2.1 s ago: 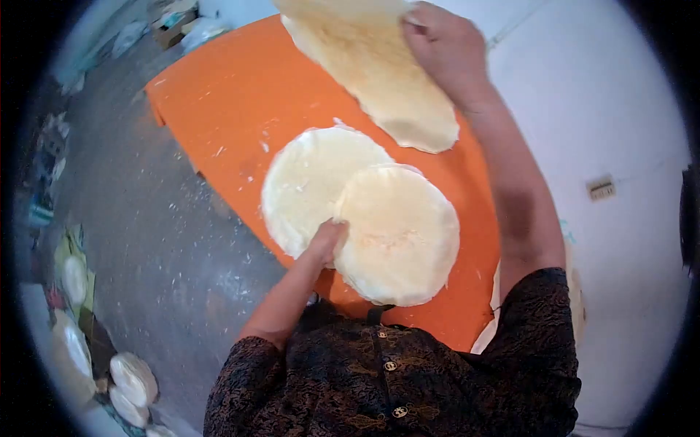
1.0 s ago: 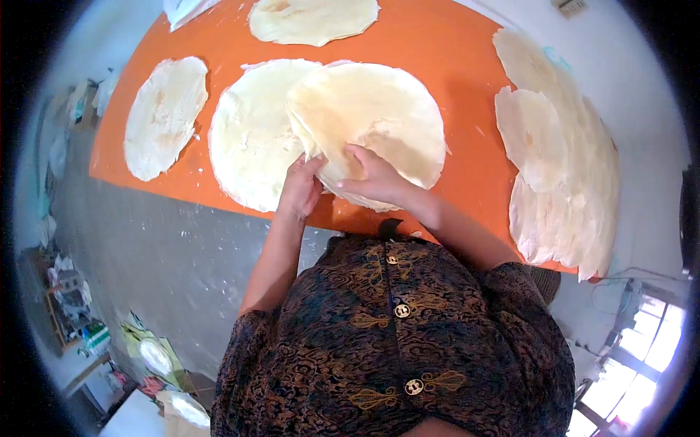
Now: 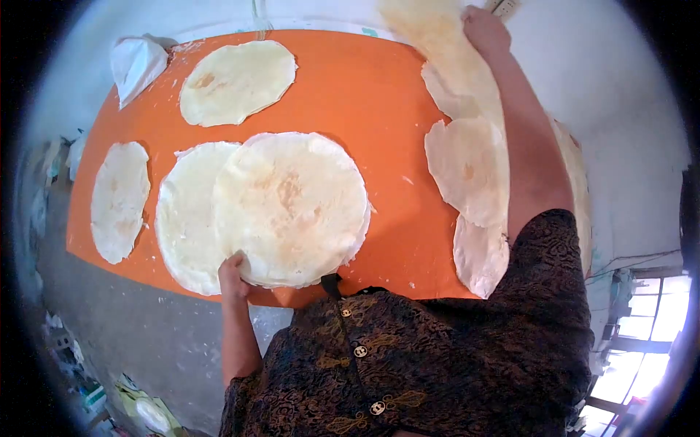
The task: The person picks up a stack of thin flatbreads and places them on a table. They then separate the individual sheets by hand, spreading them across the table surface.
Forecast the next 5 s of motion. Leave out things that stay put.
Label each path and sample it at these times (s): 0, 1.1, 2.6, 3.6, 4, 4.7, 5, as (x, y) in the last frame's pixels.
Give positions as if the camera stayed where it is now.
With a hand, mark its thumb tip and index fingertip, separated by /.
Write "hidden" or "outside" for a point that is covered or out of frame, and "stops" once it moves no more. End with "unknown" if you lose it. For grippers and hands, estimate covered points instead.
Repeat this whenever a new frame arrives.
thin round flatbread: (443, 44) (392, 70) stops
thin round flatbread: (290, 208) (292, 199) (409, 126) stops
thin round flatbread: hidden hidden (281, 213) (478, 220) (455, 235) stops
thin round flatbread: (197, 216) (197, 216) (197, 216) (197, 216) (222, 214) (211, 218) (220, 212)
left hand: (239, 254)/(245, 250) (252, 258)/(256, 249) (249, 261)/(264, 257) (183, 283)/(180, 281) (173, 263)/(177, 265) (162, 254)/(168, 249) (172, 249)/(177, 244)
right hand: (467, 19)/(469, 20) (269, 265)/(269, 239) (287, 293)/(282, 262) (453, 260)/(458, 253) (382, 273)/(392, 257) (185, 267)/(187, 259) (198, 236)/(205, 237)

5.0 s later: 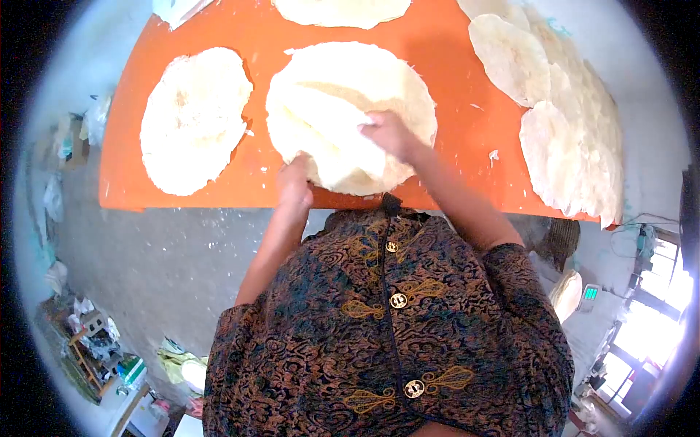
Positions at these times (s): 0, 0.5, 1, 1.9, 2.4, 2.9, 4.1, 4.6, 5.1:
thin round flatbread: (341, 10) (341, 10) (341, 10) (341, 10) (341, 10) (341, 10) (341, 10) (341, 10) outside
thin round flatbread: (350, 115) (503, 62) (516, 53) (516, 53) (516, 53) (516, 53) hidden hidden hidden
thin round flatbread: hidden (367, 129) (366, 130) (378, 125) (431, 83) (555, 48) (468, 61) stops
thin round flatbread: hidden hidden hidden hidden (344, 120) (351, 123) (422, 45) outside outside
left hand: (301, 153)/(302, 148) (297, 153)/(299, 151) (299, 153)/(301, 150) (336, 142)/(340, 135) (282, 146)/(282, 143) (281, 143)/(281, 141) (301, 141)/(289, 128) (306, 141)/(284, 124) (305, 136)/(283, 121)
right hand: (360, 128)/(361, 132) (575, 45)/(577, 46) (536, 138)/(538, 136) (355, 162)/(348, 143) (491, 70)/(484, 76) (576, 11)/(574, 0) (483, 33)/(486, 35) (429, 26)/(429, 14) (364, 18)/(358, 13)

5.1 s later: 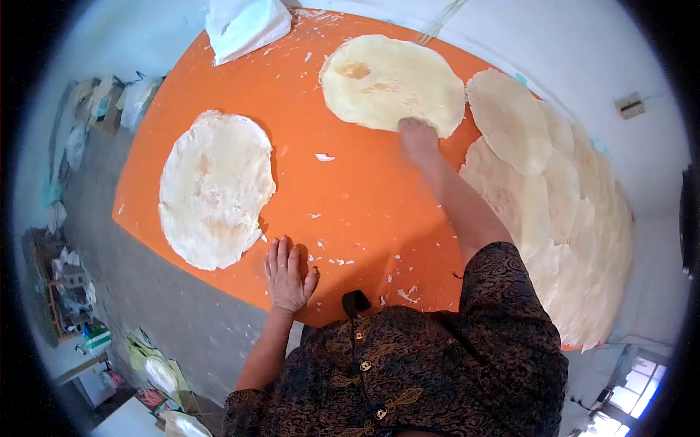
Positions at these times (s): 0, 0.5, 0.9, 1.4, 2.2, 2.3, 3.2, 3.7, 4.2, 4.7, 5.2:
thin round flatbread: (393, 85) (316, 234) (289, 272) (312, 228) (508, 78) (479, 65) (466, 107) stops
thin round flatbread: hidden hidden hidden (296, 227) (313, 220) (312, 220) (317, 224) (321, 222) (317, 221) (319, 228) (381, 185)
left hand: (314, 269)/(296, 248) (284, 255)/(281, 237) (243, 265)/(259, 246) (248, 250)/(254, 246) (242, 249)/(247, 244) (240, 248)/(246, 248) (243, 265)/(255, 249) (248, 262)/(263, 255) (256, 268)/(264, 253) (261, 279)/(267, 269) (228, 255)/(238, 259)
right hand: (409, 134)/(404, 125) (304, 255)/(311, 254) (261, 286)/(278, 284) (334, 235)/(337, 230) (552, 38)/(556, 40) (483, 63)/(487, 65) (252, 290)/(256, 247) (256, 279)/(267, 243) (257, 274)/(265, 246) (264, 259)/(268, 252) (408, 206)/(408, 199)

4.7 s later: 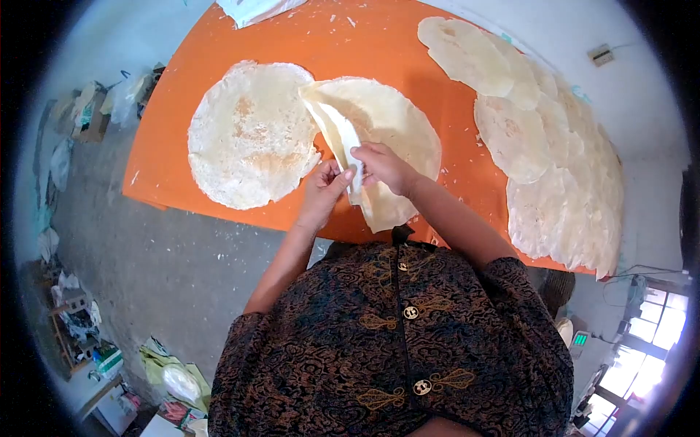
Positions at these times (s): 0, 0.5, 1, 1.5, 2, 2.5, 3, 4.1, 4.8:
thin round flatbread: (374, 147) (412, 119) (503, 52) (472, 106) stops
thin round flatbread: hidden (334, 149) (349, 149) (353, 147) (349, 55) (355, 139) (355, 139) (396, 188) (415, 171)
left hand: (351, 172)/(352, 166) (284, 184)/(297, 184) (296, 183)/(294, 183) (307, 179)/(305, 173) (351, 22)/(354, 12) (353, 196)/(367, 180) (350, 197)/(363, 180) (373, 248)/(387, 232) (384, 222)/(386, 210)
right hand: (352, 154)/(346, 157) (458, 111)/(454, 110) (544, 70)/(544, 69) (454, 197)/(458, 190) (461, 208)/(465, 202) (461, 208)/(465, 202) (462, 206)/(466, 200) (474, 233)/(474, 229) (475, 227)/(474, 226)

